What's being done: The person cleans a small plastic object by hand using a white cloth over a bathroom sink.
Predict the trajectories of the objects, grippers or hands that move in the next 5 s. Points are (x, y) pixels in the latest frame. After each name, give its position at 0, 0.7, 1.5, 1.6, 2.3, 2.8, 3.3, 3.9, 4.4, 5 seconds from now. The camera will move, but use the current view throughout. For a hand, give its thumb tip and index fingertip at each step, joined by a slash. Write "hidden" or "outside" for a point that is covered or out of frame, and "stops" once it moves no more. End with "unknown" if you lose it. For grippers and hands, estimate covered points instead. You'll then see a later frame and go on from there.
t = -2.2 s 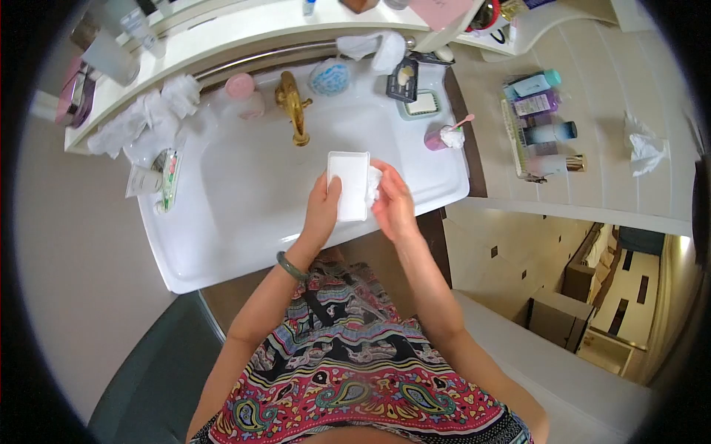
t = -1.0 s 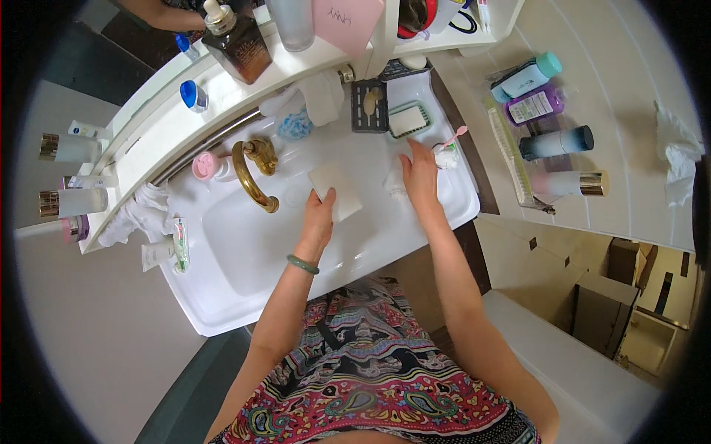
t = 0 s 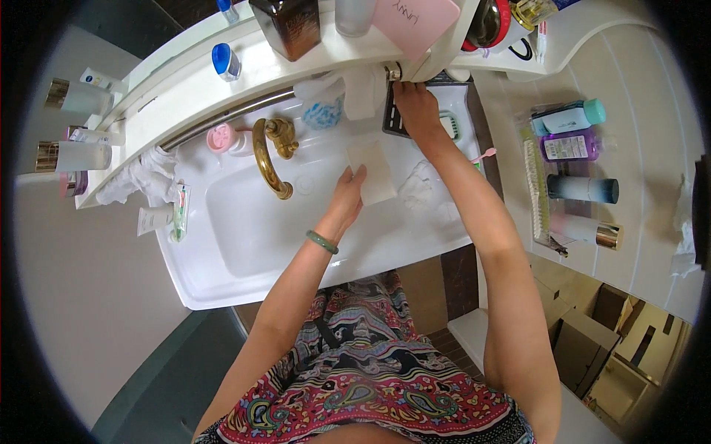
small white rectangular plastic tray: (372, 172) (413, 190) (447, 206) stops
thin white cleaning cloth: (418, 184) (418, 184) (418, 184) (423, 185) (404, 87) (380, 107) (378, 109) (441, 146) (396, 137) (398, 143)
left hand: (364, 165)/(371, 165) (381, 194)/(395, 196) (368, 117)/(399, 120) (375, 115)/(404, 116) (378, 111)/(400, 111) (360, 113)/(381, 115) (370, 114)/(400, 115) (372, 105)/(376, 106) (370, 114)/(377, 86) (370, 112)/(377, 85)
right hand: (409, 100)/(403, 89) (388, 226)/(400, 205) (399, 218)/(408, 198) (406, 209)/(411, 193) (371, 112)/(401, 93) (366, 137)/(383, 118) (364, 131)/(373, 117) (431, 157)/(436, 155) (423, 121)/(390, 106) (411, 145)/(402, 135)

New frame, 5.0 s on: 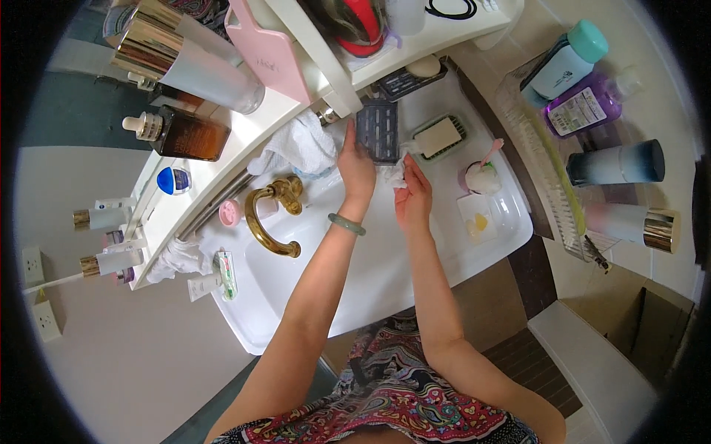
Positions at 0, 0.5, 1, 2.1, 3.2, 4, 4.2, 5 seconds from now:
thin white cleaning cloth: (394, 170) (397, 145) (395, 143) (395, 131) (359, 161) (382, 151) (396, 152) (402, 193)
left hand: (356, 145)/(351, 117) (359, 142)/(356, 121) (359, 141)/(356, 122) (357, 140)/(353, 120) (348, 141)/(360, 140) (384, 164)/(375, 140) (385, 151)/(380, 139) (353, 177)/(384, 177)
right hand: (412, 165)/(401, 156) (400, 149)/(400, 149) (394, 137)/(400, 150) (390, 140)/(398, 153) (365, 164)/(366, 162) (381, 170)/(379, 166) (409, 166)/(407, 161) (441, 172)/(417, 158)

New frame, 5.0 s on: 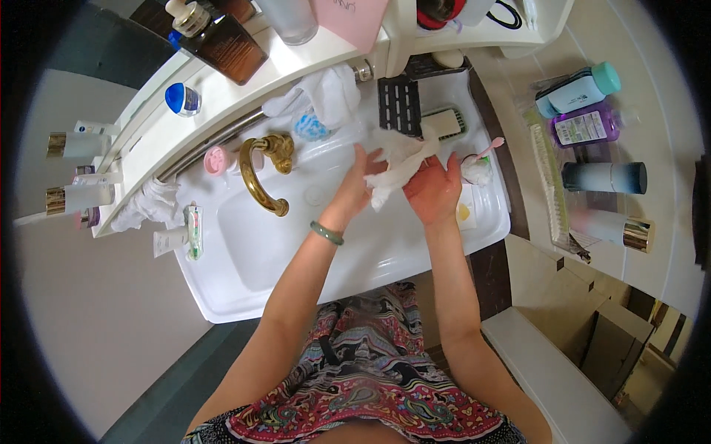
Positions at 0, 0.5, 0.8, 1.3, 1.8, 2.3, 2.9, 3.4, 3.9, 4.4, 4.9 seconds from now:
thin white cleaning cloth: (400, 169) (329, 162) (369, 116) (360, 96) (357, 101) (381, 121) (381, 117) (380, 119) (384, 190) (387, 117) (397, 109)
left hand: (356, 144)/(380, 152) (333, 161)/(345, 166) (368, 116)/(381, 115) (357, 106)/(372, 113) (362, 121)/(361, 130) (376, 98)/(368, 106) (372, 83)/(365, 91) (376, 88)/(364, 100) (377, 159)/(377, 163) (368, 108)/(396, 106) (384, 106)/(408, 107)
right hand: (444, 155)/(423, 137) (438, 140)/(437, 130) (415, 114)/(414, 103) (414, 112)/(416, 101) (416, 115)/(417, 103) (415, 117)/(416, 106) (413, 115)/(416, 101) (411, 115)/(413, 104) (389, 182)/(393, 156) (392, 128)/(390, 120) (404, 98)/(402, 96)

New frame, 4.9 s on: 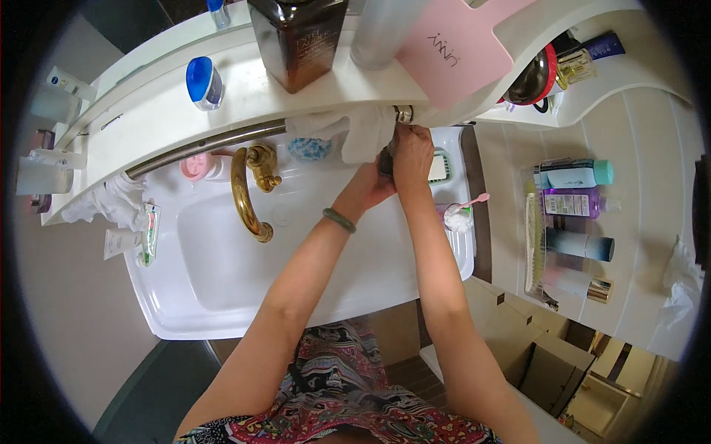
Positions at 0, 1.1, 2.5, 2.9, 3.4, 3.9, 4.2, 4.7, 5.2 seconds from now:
thin white cleaning cloth: (392, 148) (386, 151) (372, 149) (364, 150) (387, 145) (383, 138) (369, 146) (379, 162) (381, 174)
left hand: (381, 142)/(402, 147) (374, 140)/(391, 141) (368, 135)/(386, 142) (365, 132)/(383, 139) (366, 132)/(390, 140) (367, 134)/(388, 142) stops
right hand: (403, 139)/(400, 135) (396, 139)/(397, 128) (384, 144)/(382, 141) (375, 147)/(374, 143) (398, 150)/(395, 137) (386, 143)/(381, 138) (378, 148)/(376, 146) (387, 167)/(386, 165) (378, 178)/(380, 175)

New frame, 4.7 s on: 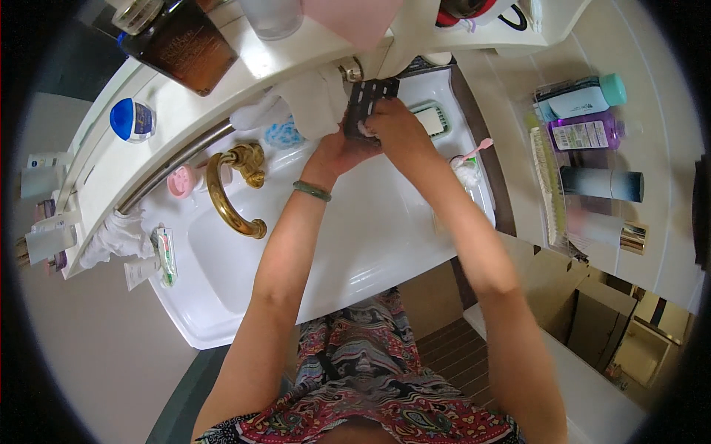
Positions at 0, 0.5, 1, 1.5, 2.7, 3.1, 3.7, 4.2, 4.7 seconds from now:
thin white cleaning cloth: (364, 129) (370, 140) (353, 136) hidden (355, 188) (337, 136) (338, 139) (353, 143) (349, 181)
left hand: (348, 103)/(376, 105) (344, 106)/(371, 106) (346, 108)/(371, 107) (355, 107)/(382, 106) (337, 179)/(343, 178) (330, 127)/(331, 123) (335, 120)/(341, 113) (347, 136)/(348, 122) (333, 166)/(339, 164)
right hand: (374, 131)/(373, 129) (368, 145)/(369, 142) (368, 141)/(367, 136) (374, 102)/(374, 102) (378, 179)/(372, 174) (387, 120)/(381, 116) (388, 123)/(387, 111) (386, 124)/(384, 112) (376, 177)/(365, 177)

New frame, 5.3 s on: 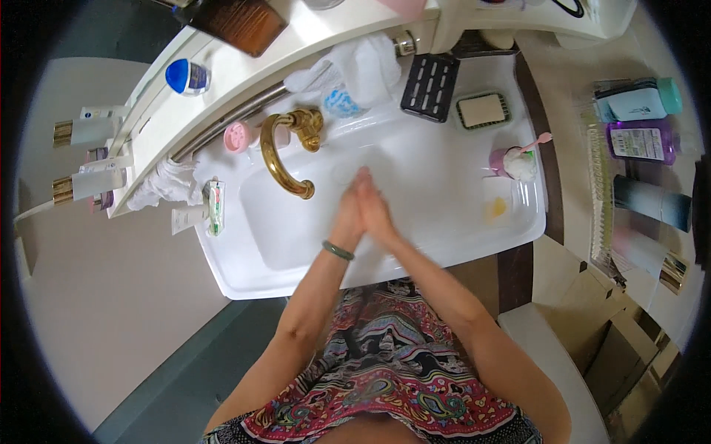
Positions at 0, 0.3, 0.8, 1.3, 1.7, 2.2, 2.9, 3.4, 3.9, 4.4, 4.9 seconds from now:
thin white cleaning cloth: (373, 184) (361, 196) (344, 212) (366, 170) (352, 184) (348, 187) (349, 188) (336, 174) (327, 192) (337, 202) (338, 200)
left hand: (365, 180)/(375, 170) (348, 189)/(360, 179) (337, 198)/(346, 199) (327, 186)/(330, 186) (332, 181)/(337, 184) (337, 183)/(341, 188) (338, 186)/(343, 191) (314, 183)/(323, 183) (329, 182)/(345, 183) (328, 184)/(342, 191) (332, 192)/(340, 196)
right hand: (359, 186)/(366, 167) (348, 185)/(358, 171) (344, 206)/(341, 196) (357, 179)/(356, 169) (362, 180)/(363, 175) (359, 179)/(359, 182) (355, 179)/(358, 189) (361, 169)/(364, 159) (335, 195)/(337, 198) (340, 192)/(339, 195) (341, 195)/(345, 205)

